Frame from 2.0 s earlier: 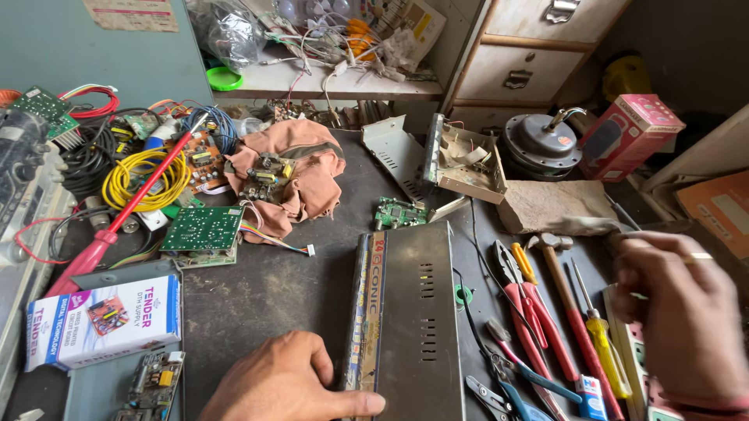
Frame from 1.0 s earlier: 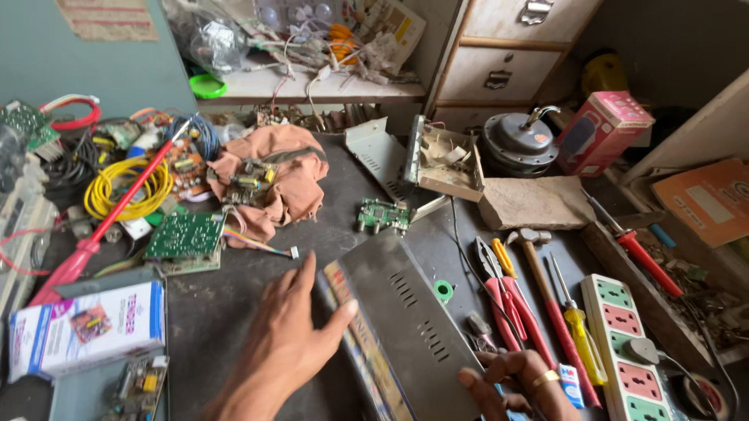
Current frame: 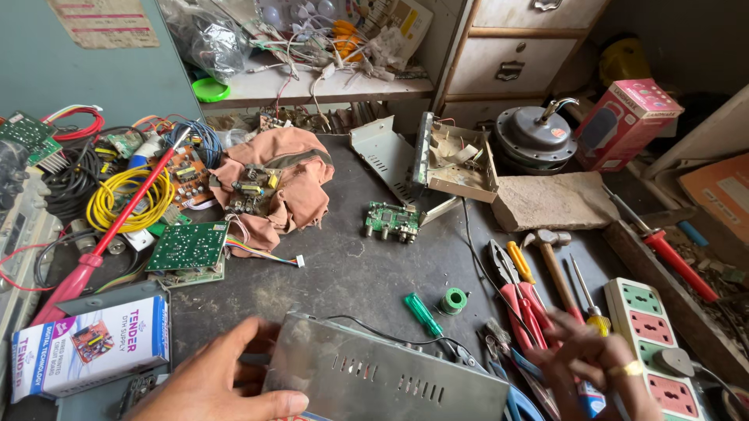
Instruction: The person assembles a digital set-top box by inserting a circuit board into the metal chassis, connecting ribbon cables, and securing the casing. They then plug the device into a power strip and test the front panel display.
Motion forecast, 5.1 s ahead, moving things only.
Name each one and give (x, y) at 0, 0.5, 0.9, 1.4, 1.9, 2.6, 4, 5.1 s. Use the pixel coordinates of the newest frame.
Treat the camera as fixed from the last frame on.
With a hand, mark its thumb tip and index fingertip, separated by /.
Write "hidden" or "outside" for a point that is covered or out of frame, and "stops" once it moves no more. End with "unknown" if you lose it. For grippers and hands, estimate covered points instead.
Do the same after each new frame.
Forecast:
grey metal Conic set-top box: (386, 377) (385, 376) (387, 379) (372, 378) (364, 373) (378, 378) (340, 372) (326, 352)
black power cord with plug: hidden (577, 319) (569, 326) (569, 326) (569, 326) (569, 326) (569, 326) (571, 303)
left hand: (295, 400)/(287, 341) (297, 396)/(288, 338) (296, 400)/(288, 340) (248, 411)/(251, 370) (242, 410)/(246, 373) outside/(251, 372) (268, 339)/(248, 322) (246, 316)/(210, 320)
right hand: (552, 362)/(565, 352) (636, 362)/(611, 337) (494, 404)/(486, 360) (486, 389)/(480, 358) (507, 383)/(482, 362) (490, 389)/(508, 348) (445, 376)/(449, 347) (564, 299)/(569, 283)

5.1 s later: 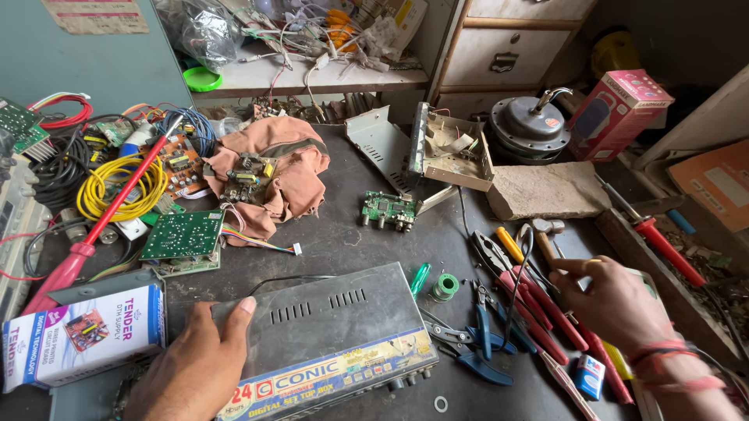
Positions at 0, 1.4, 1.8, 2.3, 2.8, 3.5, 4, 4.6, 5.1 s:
grey metal Conic set-top box: (322, 339) (339, 343) (335, 339) (337, 345) (334, 354) (339, 350) (328, 349) (339, 347) (339, 347)
black power cord with plug: (562, 287) hidden hidden hidden hidden (520, 279) (702, 262) (657, 277) (638, 274)
left hand: (241, 304)/(204, 309) (306, 330)/(250, 309) (282, 344)/(253, 292) (281, 356)/(276, 315) (286, 322)/(264, 309) (290, 321)/(242, 303) (276, 322)/(222, 302) (217, 247)/(187, 247) (102, 243)/(90, 252)
right hand: (556, 282)/(560, 268) (409, 311)/(423, 290) (442, 315)/(445, 288) (439, 311)/(435, 284) (404, 298)/(406, 279) (547, 287)/(511, 263) (689, 261)/(684, 250) (660, 260)/(674, 262) (609, 257)/(624, 262)

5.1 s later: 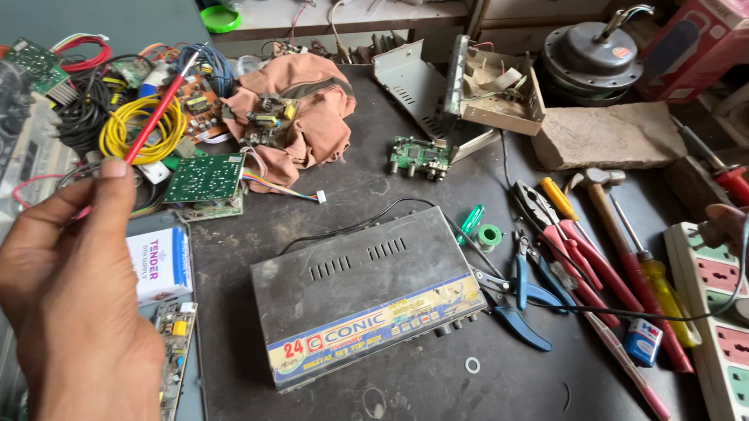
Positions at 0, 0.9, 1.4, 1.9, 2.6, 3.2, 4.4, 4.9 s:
grey metal Conic set-top box: (365, 295) (365, 295) (365, 295) (365, 295) (362, 298) (371, 289) (354, 224) (358, 224)
black power cord with plug: (716, 232) (709, 235) (698, 243) (700, 238) stops
left hand: (104, 172)/(93, 183) (141, 173)/(129, 179) (183, 190)/(167, 203) (273, 263)/(233, 279) (280, 305)/(258, 342) (263, 275)/(251, 320) (255, 272)/(246, 258) (254, 282)/(244, 253)
right hand: (674, 215)/(692, 220) (656, 228)/(684, 233) (688, 242)/(730, 251) (687, 220)/(694, 224) (465, 280)/(477, 281) (486, 256)/(484, 275) (544, 218)/(499, 213) (498, 243)/(487, 216)

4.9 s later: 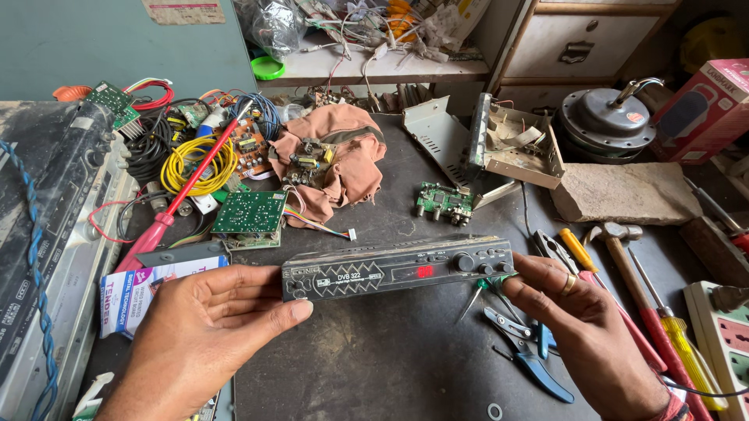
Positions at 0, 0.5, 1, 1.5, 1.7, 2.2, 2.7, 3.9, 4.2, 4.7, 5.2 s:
left hand: (298, 314)/(289, 285) (294, 316)/(282, 283) (285, 302)/(279, 286) (286, 297)/(280, 285) stops

